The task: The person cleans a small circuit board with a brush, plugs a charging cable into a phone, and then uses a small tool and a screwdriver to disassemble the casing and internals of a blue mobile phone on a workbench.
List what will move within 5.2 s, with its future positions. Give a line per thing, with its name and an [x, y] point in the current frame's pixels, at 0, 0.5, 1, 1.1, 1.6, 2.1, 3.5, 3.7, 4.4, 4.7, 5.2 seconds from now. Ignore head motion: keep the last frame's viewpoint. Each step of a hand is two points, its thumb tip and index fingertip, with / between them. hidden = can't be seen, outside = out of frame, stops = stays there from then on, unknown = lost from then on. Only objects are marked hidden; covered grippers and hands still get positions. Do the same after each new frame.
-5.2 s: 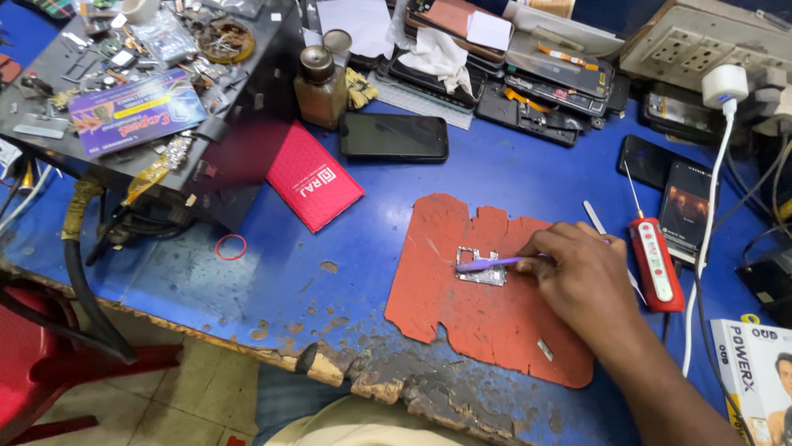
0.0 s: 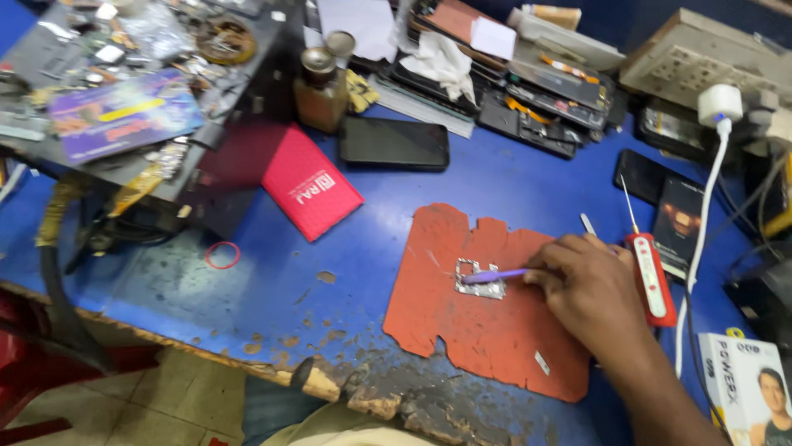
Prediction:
purple toothbrush: [532, 270] [551, 266] [542, 274] [532, 277] [543, 280] [547, 280] [551, 272] [551, 272] [577, 249] [578, 249] [566, 240]
blue Redmi smartphone: hidden [369, 196] [430, 152] [432, 160] [431, 165] [426, 167] [422, 165] [426, 168] [425, 171] [420, 170] [405, 170]
right hand: [536, 275]/[539, 270] [552, 273]/[558, 268] [545, 279]/[551, 276] [542, 277]/[546, 276] [547, 274]/[554, 269] [543, 274]/[554, 269] [548, 268]/[554, 258] [548, 268]/[555, 258] [583, 243]/[576, 233] [587, 241]/[576, 231] [577, 242]/[561, 225]

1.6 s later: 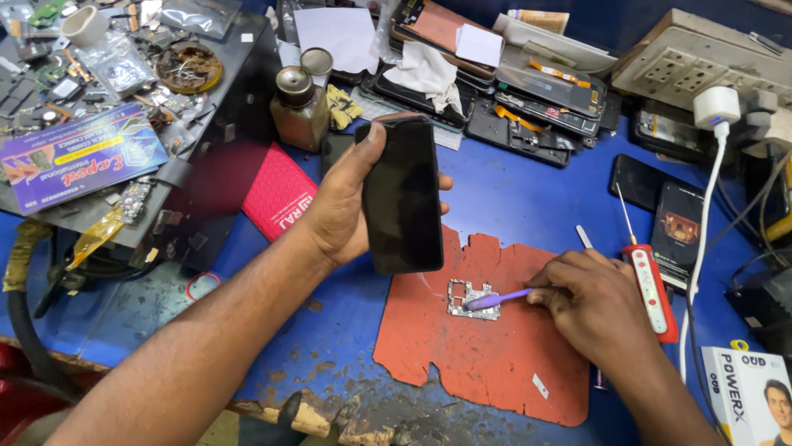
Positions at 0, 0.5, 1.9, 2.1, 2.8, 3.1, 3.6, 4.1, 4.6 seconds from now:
purple toothbrush: [535, 291] [537, 291] [541, 283] [542, 283] [567, 258] [568, 258] [555, 250] [548, 242] [559, 244]
blue Redmi smartphone: [401, 195] [396, 197] [392, 194] [396, 197] [397, 199] [391, 198] [377, 198] [361, 202] [378, 208]
left hand: [377, 127]/[420, 131] [396, 135]/[421, 114] [402, 135]/[420, 118] [402, 138]/[423, 121] [402, 151]/[408, 125] [375, 127]/[414, 118] [367, 126]/[409, 124] [358, 132]/[439, 119] [365, 121]/[414, 119]
right hand: [531, 295]/[538, 289] [527, 295]/[538, 289] [532, 289]/[538, 277] [531, 289]/[538, 277] [566, 261]/[559, 250] [570, 258]/[558, 248] [559, 261]/[542, 244] [552, 261]/[539, 241] [688, 223]/[680, 220]

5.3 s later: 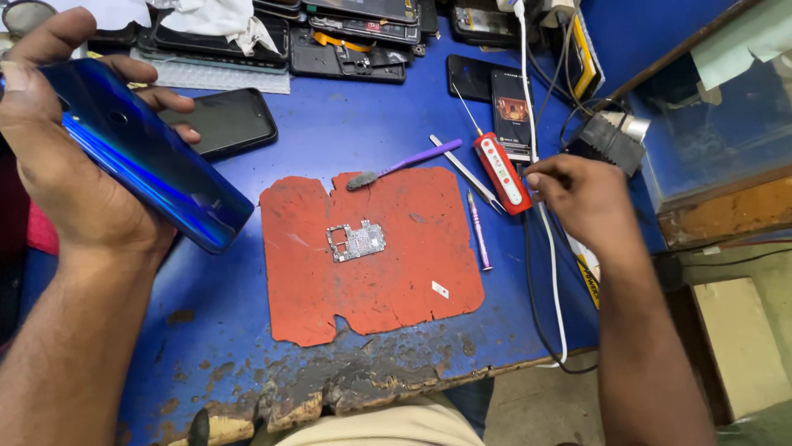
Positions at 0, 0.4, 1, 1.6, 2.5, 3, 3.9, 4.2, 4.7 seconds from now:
blue Redmi smartphone: [146, 155] [151, 167] [161, 179] [205, 193] [210, 183] [302, 129] [449, 100] [449, 105] [440, 109]
plain black charging cable: [535, 310] [531, 311] [529, 314] [472, 360] [473, 317] [532, 318] [549, 279] [548, 276] [441, 322]
left hand: [22, 109]/[97, 63] [14, 101]/[93, 52] [23, 97]/[107, 53] [64, 116]/[146, 105] [90, 113]/[171, 121] [332, 81]/[335, 48] [522, 70]/[505, 56] [519, 77]/[505, 58] [510, 59]/outside
right hand: [537, 177]/[535, 168] [513, 167]/[527, 166] [527, 172]/[538, 170] [308, 277]/[300, 248] [510, 188]/[516, 166] [532, 176]/[539, 166] [534, 158]/[543, 158] [532, 155]/[540, 154] [552, 155]/[560, 141]

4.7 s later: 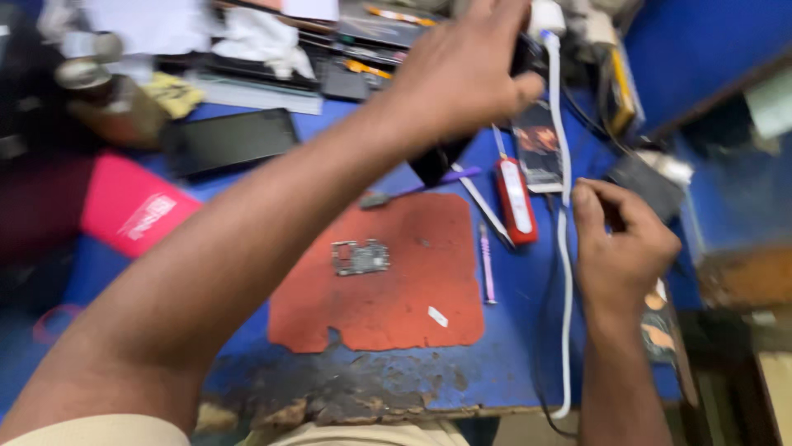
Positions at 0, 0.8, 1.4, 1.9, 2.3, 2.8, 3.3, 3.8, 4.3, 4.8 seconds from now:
blue Redmi smartphone: [455, 136] [368, 272] [308, 279] [280, 269] [256, 262] [258, 262] [262, 255] [265, 225] [247, 229] [229, 236]
braided charging cable: hidden outside [116, 432] outside outside outside outside outside outside outside
left hand: [528, 92]/[521, 12] outside outside outside [162, 438]/[129, 426] [162, 396]/[110, 394] [162, 392]/[120, 390] [223, 441]/[226, 413] [159, 371]/[150, 375] [169, 366]/[167, 369]
right hand: [569, 190]/[578, 176] [316, 344]/[317, 286] [261, 343]/[258, 276] [255, 310]/[239, 264] [246, 282]/[221, 300] [249, 284]/[222, 294] [208, 310]/[225, 240] [210, 285]/[226, 222] [198, 296]/[208, 238] [183, 306]/[193, 239]

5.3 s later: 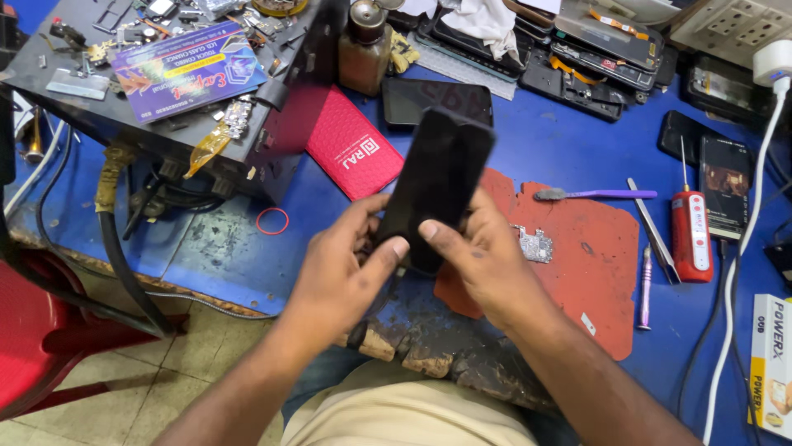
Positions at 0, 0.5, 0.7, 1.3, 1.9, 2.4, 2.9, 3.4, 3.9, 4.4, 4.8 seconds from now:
purple toothbrush: [596, 193] [585, 191] [584, 192] [573, 228] [577, 241] [565, 250] [580, 245] [589, 247] [591, 240] [578, 244] [579, 244]
blue Redmi smartphone: [436, 190] [411, 181] [403, 161] [405, 162] [412, 157] stops
braided charging cable: [210, 305] [308, 301] [311, 283] [276, 282] stops
left hand: [399, 243]/[395, 204] [382, 205]/[387, 177] [376, 187]/[376, 160] [379, 180]/[354, 177] [525, 250]/[537, 234] [486, 222]/[497, 211] [490, 277]/[497, 259] [504, 313]/[503, 303] [507, 311]/[501, 306] [499, 313]/[499, 303] [494, 310]/[497, 299]
right hand: [430, 222]/[430, 186] [584, 193]/[578, 178] [578, 199]/[575, 186] [573, 227]/[577, 212] [562, 239]/[560, 229] [573, 234]/[563, 227] [579, 234]/[570, 225] stops

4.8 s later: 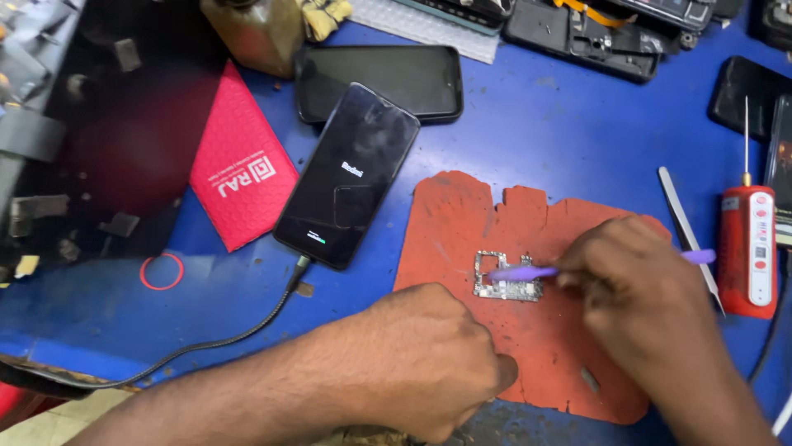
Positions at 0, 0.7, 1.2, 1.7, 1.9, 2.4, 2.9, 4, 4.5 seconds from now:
purple toothbrush: [600, 265] [614, 268] [599, 275] [588, 279] [585, 278] [607, 274] [625, 278] [588, 301] [591, 308]
left hand: [451, 403]/[459, 382] [446, 389]/[451, 372] [450, 384]/[459, 368] [460, 377]/[461, 363] [458, 377]/[462, 361] [457, 377]/[460, 360] [453, 379]/[458, 362] [452, 382]/[461, 369] [454, 423]/[438, 405]
right hand: [594, 273]/[580, 268] [595, 279]/[579, 271] [577, 286]/[575, 279] [585, 288]/[575, 280] [591, 286]/[577, 279] [589, 283]/[584, 278] [599, 287]/[588, 282] [564, 328]/[529, 286] [553, 335]/[513, 291]

